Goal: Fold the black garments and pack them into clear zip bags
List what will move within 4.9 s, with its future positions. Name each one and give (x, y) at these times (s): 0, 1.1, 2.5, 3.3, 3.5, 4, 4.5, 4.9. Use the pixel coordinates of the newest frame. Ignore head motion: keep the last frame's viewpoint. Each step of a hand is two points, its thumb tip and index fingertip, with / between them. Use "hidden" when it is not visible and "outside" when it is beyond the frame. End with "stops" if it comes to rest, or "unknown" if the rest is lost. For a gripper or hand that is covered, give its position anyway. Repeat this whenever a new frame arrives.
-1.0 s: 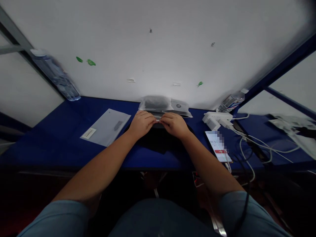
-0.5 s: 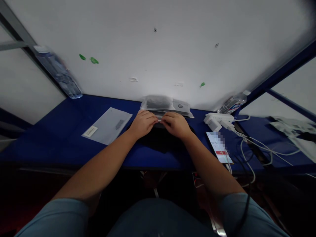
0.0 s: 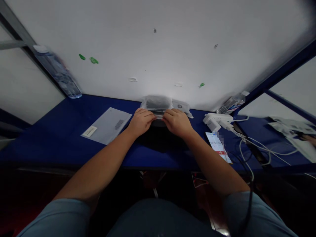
clear zip bag packed with black garment: (159, 119) (156, 122) (179, 99) stops
left hand: (155, 118)/(156, 120) (148, 126)/(155, 119) (154, 135)/(153, 125) (141, 153)/(145, 142) (142, 155)/(147, 144) (140, 150)/(143, 146) (136, 154)/(139, 153) (139, 132)/(139, 135)
right hand: (162, 118)/(163, 120) (169, 132)/(166, 122) (171, 141)/(170, 128) (188, 144)/(181, 135) (175, 156)/(170, 143) (178, 152)/(171, 148) (181, 157)/(174, 153) (185, 139)/(179, 137)

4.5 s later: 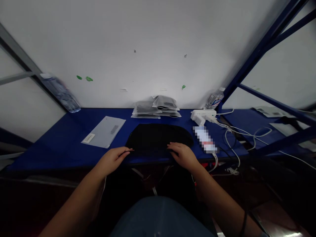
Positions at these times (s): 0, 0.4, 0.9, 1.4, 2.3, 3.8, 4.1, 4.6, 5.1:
black garment: (155, 139) (153, 137) (155, 135) (156, 135) (159, 136) (153, 135) (158, 135) (160, 135) (165, 133)
left hand: (130, 152)/(133, 152) (131, 133)/(132, 136) (145, 132)/(147, 127) (145, 135)/(147, 127) (142, 135)/(146, 130) (144, 137)/(146, 130) (143, 136)/(147, 129) (142, 137)/(144, 132) (145, 138)/(147, 130)
right hand: (172, 152)/(165, 149) (173, 135)/(168, 134) (166, 131)/(163, 126) (170, 135)/(167, 128) (186, 133)/(191, 131) (161, 137)/(160, 129) (169, 137)/(168, 128) (177, 134)/(180, 133) (179, 125)/(180, 119)

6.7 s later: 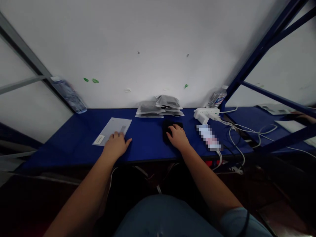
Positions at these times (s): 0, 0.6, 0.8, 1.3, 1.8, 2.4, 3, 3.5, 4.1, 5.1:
black garment: (171, 131) (170, 132) (170, 131) (170, 132) (171, 130) (166, 129) (164, 130) (164, 132) (163, 130) (163, 128)
clear zip bag with white label: (113, 132) (144, 130) (145, 131) (144, 130) (145, 131) (144, 130) stops
left hand: (130, 139)/(122, 134) (156, 131)/(152, 127) (157, 137)/(153, 130) (153, 134)/(152, 135) (153, 133)/(153, 134) (154, 133)/(156, 132) (154, 131)/(156, 131) (152, 128)/(155, 127) (154, 131)/(157, 128) (151, 130)/(153, 125)
right hand: (167, 133)/(168, 127) (159, 145)/(166, 126) (163, 136)/(166, 127) (163, 139)/(167, 126) (168, 135)/(167, 128) (168, 131)/(167, 122) (161, 139)/(158, 129) (160, 142)/(155, 132) (159, 133)/(155, 125) (155, 138)/(155, 139)

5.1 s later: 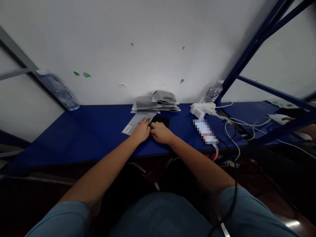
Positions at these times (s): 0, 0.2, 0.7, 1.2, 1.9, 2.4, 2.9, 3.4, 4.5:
left hand: (147, 126)/(149, 121) (149, 129)/(149, 121) (151, 124)/(151, 121) (150, 123)/(148, 118) (150, 123)/(148, 118) (153, 127)/(148, 117) (152, 124)/(149, 119) (151, 124)/(148, 118) (150, 122)/(149, 117)
right hand: (151, 134)/(151, 135) (155, 129)/(149, 128) (164, 121)/(166, 118) (155, 129)/(152, 124) (159, 124)/(156, 120) (158, 124)/(159, 117) (157, 130)/(152, 129) (152, 134)/(150, 131) (155, 127)/(152, 121)

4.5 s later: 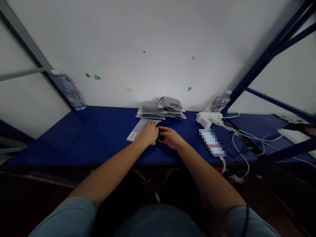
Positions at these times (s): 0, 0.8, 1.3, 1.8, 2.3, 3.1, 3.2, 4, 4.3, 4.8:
clear zip bag with white label: (144, 131) (145, 131) (146, 131) (148, 133) (147, 133) (148, 133) (148, 133) (149, 129) stops
left hand: (155, 127)/(154, 122) (158, 129)/(155, 120) (158, 128)/(156, 121) (159, 126)/(156, 121) (159, 132)/(157, 124) (153, 134)/(152, 125) (153, 134)/(153, 125) (152, 135)/(157, 129) (151, 136)/(158, 129) (149, 134)/(156, 128)
right hand: (160, 133)/(158, 127) (153, 136)/(149, 130) (157, 134)/(154, 132) (163, 130)/(161, 128) (165, 129)/(163, 128) (157, 133)/(154, 125) (155, 135)/(153, 126) (154, 138)/(153, 133) (152, 137)/(151, 136) (156, 131)/(154, 132)

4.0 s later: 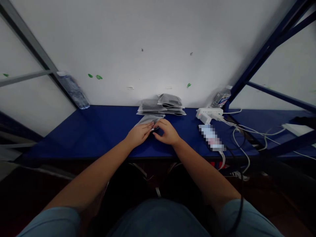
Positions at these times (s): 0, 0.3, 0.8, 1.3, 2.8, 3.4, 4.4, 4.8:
clear zip bag with white label: (148, 125) (148, 125) (149, 124) (150, 124) (146, 126) (151, 99) stops
left hand: (151, 131)/(156, 125) (151, 132)/(157, 125) (148, 129)/(155, 124) (149, 130)/(155, 126) (141, 128)/(147, 122) (146, 102)/(150, 95) (150, 131)/(147, 122) (151, 131)/(147, 121)
right hand: (154, 133)/(152, 129) (151, 132)/(150, 131) (155, 126)/(154, 128) (155, 127)/(154, 128) (163, 125)/(161, 123) (165, 127)/(164, 121) (166, 126)/(171, 119) unknown

